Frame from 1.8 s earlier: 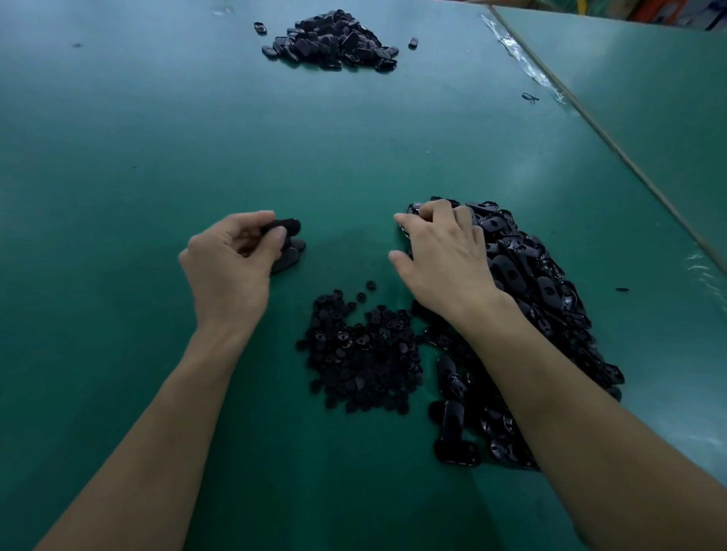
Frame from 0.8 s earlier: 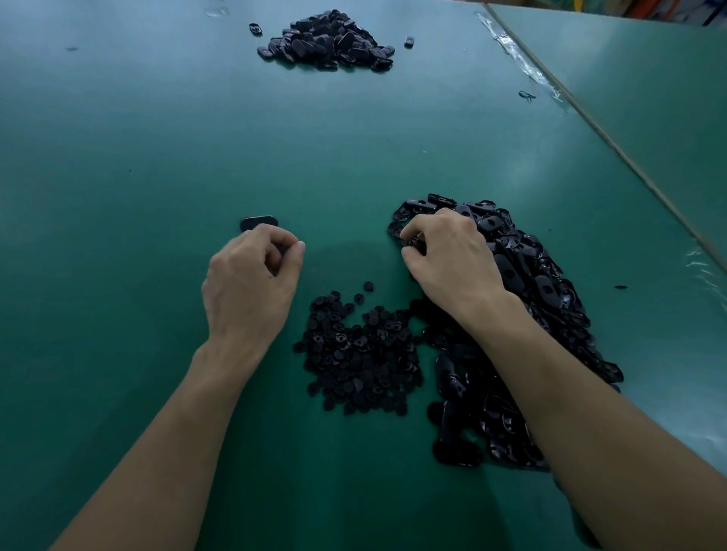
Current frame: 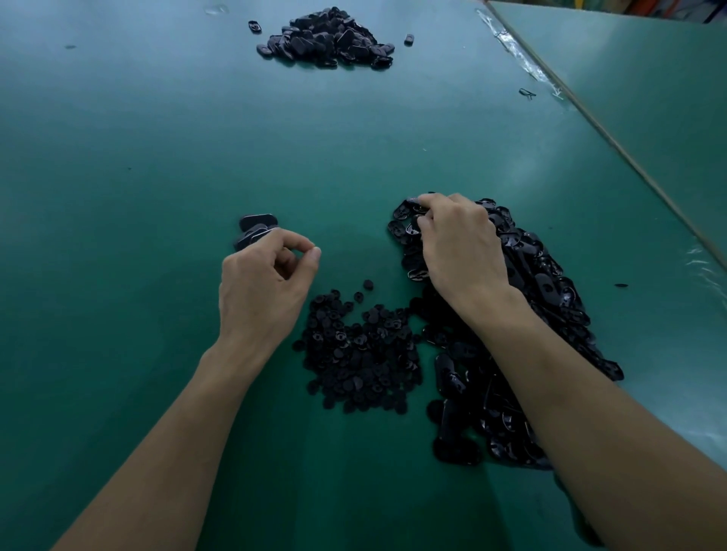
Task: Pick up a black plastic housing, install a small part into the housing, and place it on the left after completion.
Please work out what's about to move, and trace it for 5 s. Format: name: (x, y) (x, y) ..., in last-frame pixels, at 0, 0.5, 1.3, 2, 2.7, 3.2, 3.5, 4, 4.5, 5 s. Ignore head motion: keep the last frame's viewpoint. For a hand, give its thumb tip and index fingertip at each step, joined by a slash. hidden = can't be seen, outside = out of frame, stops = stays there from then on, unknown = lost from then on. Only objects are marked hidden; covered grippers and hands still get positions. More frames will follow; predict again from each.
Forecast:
black oval plastic housing: hidden (415, 226) (339, 245) (334, 245) (329, 240) (318, 235) (326, 236) (325, 241) (324, 241) (326, 247)
small round black part: hidden hidden hidden hidden hidden hidden hidden (345, 300) (342, 275) (340, 250)
left hand: (316, 246)/(313, 252) (316, 248)/(314, 254) (324, 239)/(324, 245) (330, 245)/(326, 233) (339, 251)/(326, 230) (313, 239)/(311, 205) (317, 242)/(318, 226) (316, 242)/(322, 226) (318, 242)/(321, 226) (321, 248)/(319, 234)
right hand: (429, 210)/(421, 190) (422, 220)/(417, 219) (345, 248)/(352, 243) (348, 245)/(347, 243) (349, 250)/(347, 250) (348, 309)/(342, 300) (341, 311)/(344, 302) (345, 295)/(352, 296) (348, 265)/(341, 277) (350, 244)/(337, 248)

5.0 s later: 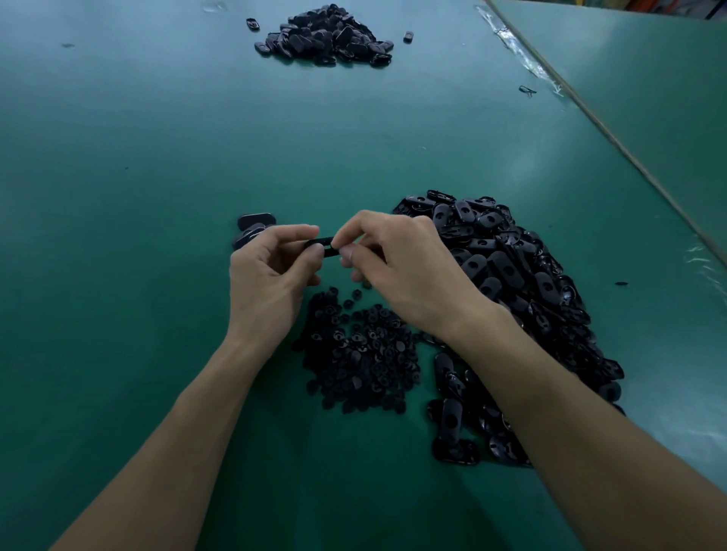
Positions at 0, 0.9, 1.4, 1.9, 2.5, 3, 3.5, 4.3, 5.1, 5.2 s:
black oval plastic housing: (324, 247) (335, 256) (337, 256) (339, 257) (336, 264) (338, 254) (344, 259) (295, 231) (260, 243) (257, 247)
left hand: (320, 248)/(317, 233) (345, 261)/(341, 248) (343, 261)/(339, 247) (346, 266)/(344, 249) (349, 262)/(351, 249) (339, 259)/(335, 242) (346, 267)/(343, 248) (296, 234)/(292, 218) (262, 239)/(259, 224) (271, 238)/(267, 229)
right hand: (348, 243)/(335, 248) (348, 249)/(339, 244) (358, 252)/(347, 252) (355, 252)/(357, 250) (360, 257)/(348, 260) (348, 255)/(339, 237) (353, 262)/(349, 258) (389, 244)/(390, 210) (410, 241)/(400, 227) (410, 237)/(403, 225)

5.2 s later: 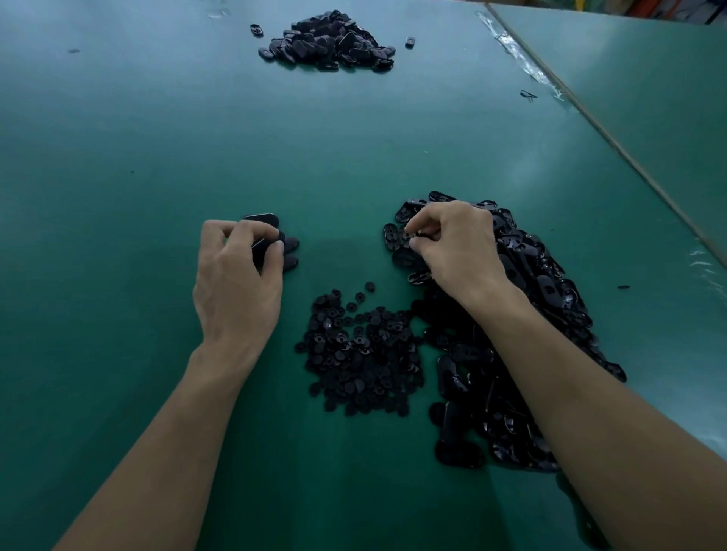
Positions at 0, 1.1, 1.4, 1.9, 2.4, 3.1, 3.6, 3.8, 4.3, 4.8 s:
black oval plastic housing: (417, 237) (342, 252) (347, 259) (327, 242) (326, 244) (326, 245) (320, 247) (337, 253) stops
small round black part: hidden hidden hidden hidden (359, 304) (358, 265) (361, 254) (352, 250) (347, 257) (348, 256)
left hand: (274, 241)/(270, 232) (330, 243)/(336, 258) (338, 252)/(342, 247) (313, 243)/(317, 232) (313, 243)/(318, 233) (312, 242)/(316, 234) (306, 245)/(310, 237) (322, 253)/(325, 245) (344, 259)/(343, 249) (342, 257)/(341, 247)
right hand: (413, 240)/(405, 228) (345, 251)/(345, 239) (351, 249)/(352, 247) (360, 300)/(357, 296) (360, 301)/(362, 296) (366, 260)/(361, 261) (370, 250)/(356, 246) (360, 245)/(349, 232) (359, 250)/(340, 247) (358, 248)/(344, 249)

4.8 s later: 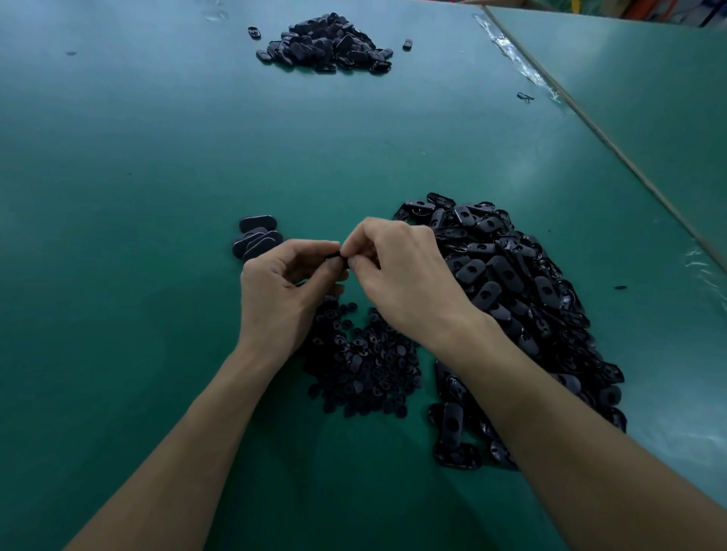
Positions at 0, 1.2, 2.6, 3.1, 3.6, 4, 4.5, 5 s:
black oval plastic housing: (338, 259) (336, 260) (340, 261) (340, 261) (312, 244) (272, 246) (266, 249) (259, 244)
black oval plastic housing: hidden hidden hidden hidden hidden (402, 252) (397, 247) (342, 255)
left hand: (340, 259)/(339, 249) (346, 268)/(337, 256) (342, 266)/(336, 248) (342, 267)/(336, 250) (310, 244)/(305, 233) (282, 242)/(273, 233) (285, 236)/(278, 235) (334, 250)/(329, 249)
right hand: (355, 250)/(341, 251) (362, 258)/(353, 264) (353, 258)/(342, 251) (351, 258)/(344, 257) (362, 244)/(356, 227) (413, 257)/(408, 244) (390, 245)/(382, 237) (335, 269)/(328, 248)

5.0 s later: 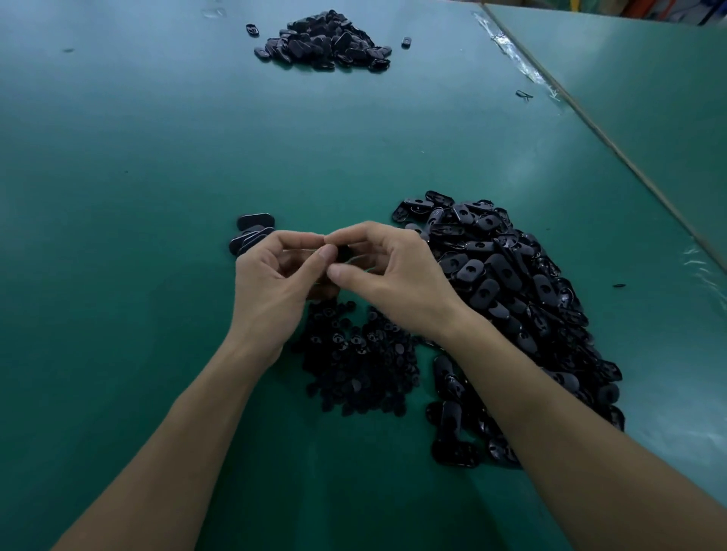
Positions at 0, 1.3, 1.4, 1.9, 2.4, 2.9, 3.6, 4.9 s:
black oval plastic housing: (340, 253) (327, 247) (312, 243) (320, 241) (328, 244) (327, 256) (336, 260) (333, 254)
small round black part: hidden hidden hidden (349, 306) (344, 266) (338, 257) stops
left hand: (331, 249)/(327, 247) (329, 250)/(327, 238) (313, 241)/(318, 230) (323, 248)/(314, 227) (319, 247)/(321, 229) (324, 254)/(327, 240) (338, 261)/(340, 246) (328, 259)/(327, 245)
right hand: (333, 267)/(326, 246) (348, 264)/(344, 255) (347, 281)/(347, 269) (351, 301)/(350, 299) (350, 266)/(351, 267) (348, 254)/(335, 252) (351, 257)/(339, 248) (355, 249)/(338, 251)

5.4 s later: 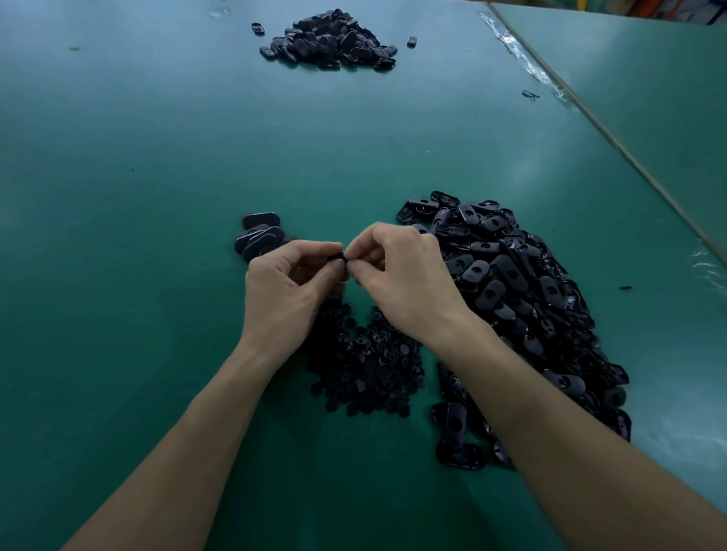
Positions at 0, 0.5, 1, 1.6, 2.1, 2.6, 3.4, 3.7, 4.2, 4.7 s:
black oval plastic housing: (337, 259) (343, 265) (338, 266) (345, 260) (345, 261) (345, 262) (275, 231) (267, 235) (275, 230) (275, 230)
left hand: (344, 264)/(343, 249) (348, 271)/(351, 252) (349, 268)/(346, 257) (345, 265)/(344, 252) (343, 265)/(343, 252) (346, 269)/(343, 255) (275, 230)/(271, 220) (266, 238)/(259, 215) (313, 251)/(319, 241) (341, 259)/(347, 252)
right hand: (354, 257)/(345, 255) (361, 258)/(347, 258) (358, 261)/(341, 262) (357, 261)/(346, 248) (357, 261)/(348, 254) (358, 261)/(349, 258) (411, 268)/(416, 248) (413, 260)/(420, 248) (415, 253)/(419, 245) (422, 226)/(409, 222)

